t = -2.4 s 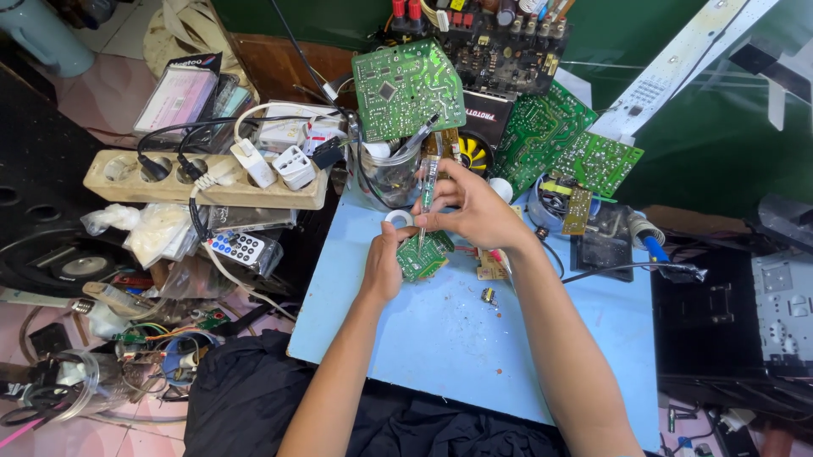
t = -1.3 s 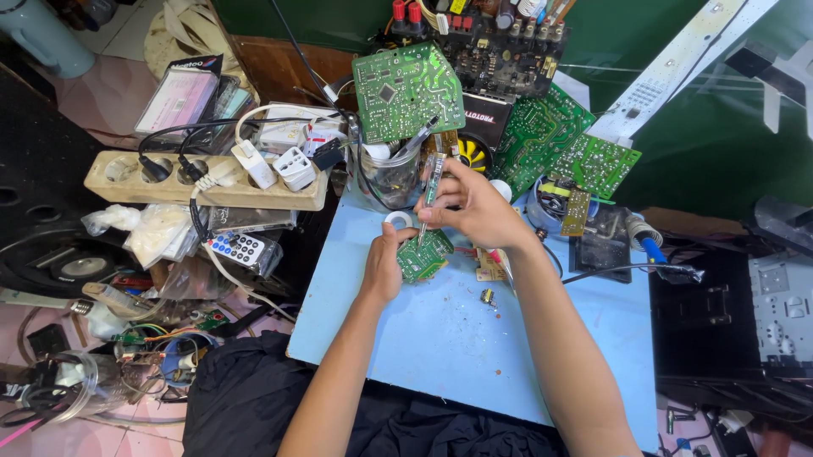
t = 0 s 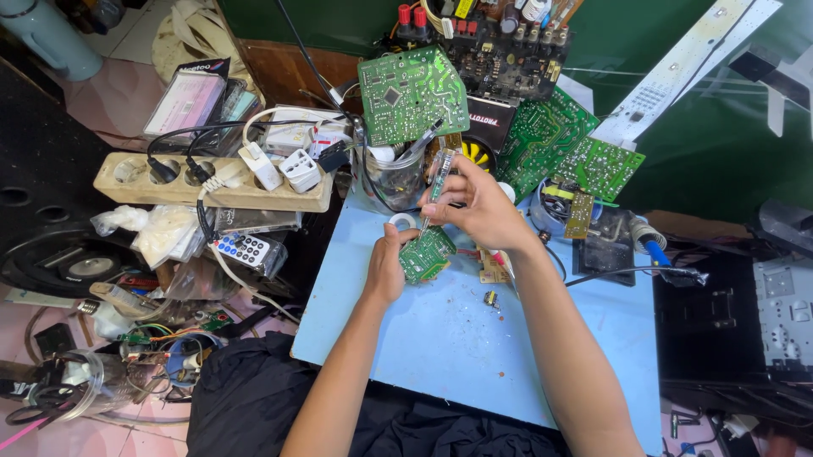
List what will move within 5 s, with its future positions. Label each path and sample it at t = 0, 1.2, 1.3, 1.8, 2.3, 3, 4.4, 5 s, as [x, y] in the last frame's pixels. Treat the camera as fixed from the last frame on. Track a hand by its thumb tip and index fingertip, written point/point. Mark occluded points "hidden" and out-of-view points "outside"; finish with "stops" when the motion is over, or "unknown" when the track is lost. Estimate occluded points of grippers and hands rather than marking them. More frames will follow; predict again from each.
small green circuit board: [426, 255] [427, 256] [428, 257] [429, 258] [426, 254] [425, 251] [433, 227] [428, 241]
clear-handled tester screwdriver: [437, 189] [458, 178] [455, 180] [452, 179] [452, 174] [435, 186] [456, 165] [441, 173]
left hand: [385, 224]/[442, 248] [388, 227]/[439, 245] [389, 226]/[438, 244] [394, 227]/[444, 246] [385, 229]/[443, 244] [382, 227]/[435, 240] [435, 239]/[428, 211] [406, 223]/[423, 256]
right hand: [425, 211]/[427, 174] [446, 199]/[443, 157] [443, 198]/[440, 156] [445, 199]/[440, 164] [441, 196]/[446, 160] [425, 203]/[435, 176] [446, 182]/[445, 143] [439, 189]/[437, 154]

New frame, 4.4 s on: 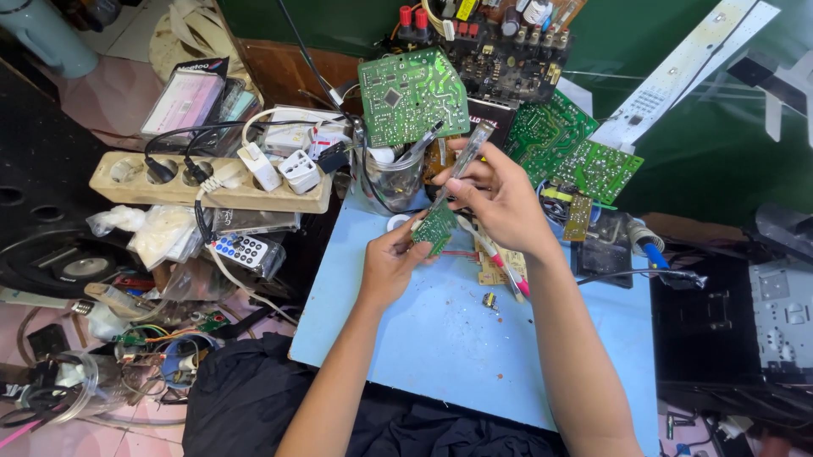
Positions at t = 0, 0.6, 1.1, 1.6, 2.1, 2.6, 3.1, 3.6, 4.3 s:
small green circuit board: [434, 228] [429, 242] [427, 245] stops
clear-handled tester screwdriver: [459, 166] [443, 175] [445, 172] [446, 171] [444, 173] [441, 175] stops
left hand: [436, 240]/[429, 212] [406, 224]/[424, 257] [407, 223]/[425, 257] [406, 223]/[424, 256] [408, 223]/[425, 256] [404, 225]/[424, 255] [402, 224]/[421, 255] stops
right hand: [449, 183]/[448, 144] [441, 191]/[439, 155] [439, 190]/[449, 157] [440, 189]/[451, 156] [437, 192]/[447, 159] [433, 192]/[441, 160] [434, 188]/[445, 151] [430, 191]/[440, 154] [428, 192]/[442, 155]

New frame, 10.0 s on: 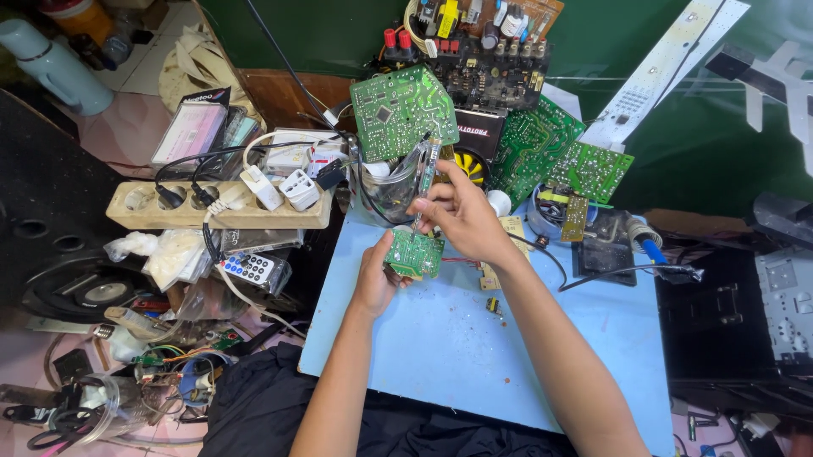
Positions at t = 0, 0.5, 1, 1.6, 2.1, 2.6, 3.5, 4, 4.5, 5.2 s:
left hand: [392, 235]/[412, 253] [395, 236]/[413, 258] [392, 232]/[412, 265] [393, 232]/[414, 259] [393, 231]/[416, 257] [393, 228]/[422, 238] [394, 231]/[421, 245] stops
right hand: [417, 203]/[429, 163] [417, 206]/[426, 166] [415, 208]/[422, 173] [411, 208]/[413, 177] [408, 212]/[410, 184] [417, 209]/[424, 178] stops

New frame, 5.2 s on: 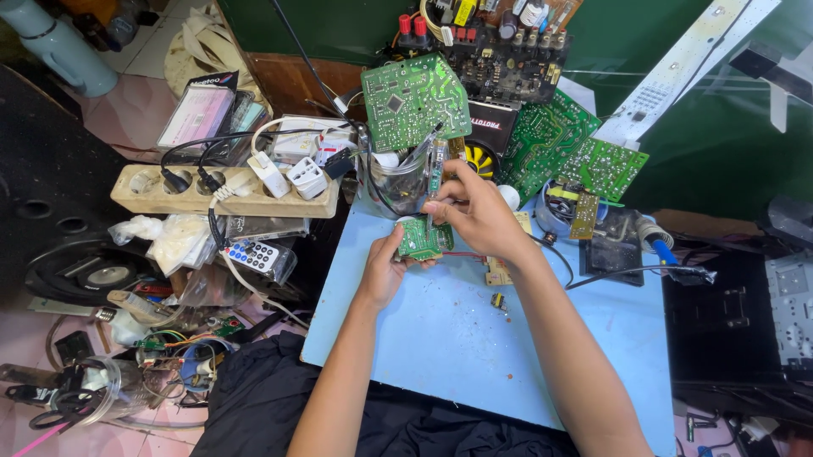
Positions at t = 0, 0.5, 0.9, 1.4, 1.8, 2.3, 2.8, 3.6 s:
left hand: [404, 225]/[427, 243] [404, 226]/[429, 242] [404, 226]/[428, 243] [403, 224]/[427, 243] [401, 223]/[425, 242] [405, 226]/[427, 245] [420, 232]/[430, 254] [410, 234]/[428, 254]
right hand: [430, 205]/[436, 172] [426, 208]/[428, 178] [426, 208]/[424, 179] [425, 209]/[419, 178] [423, 210]/[421, 176] [429, 208]/[425, 177] [438, 199]/[440, 161] [429, 204]/[436, 164]

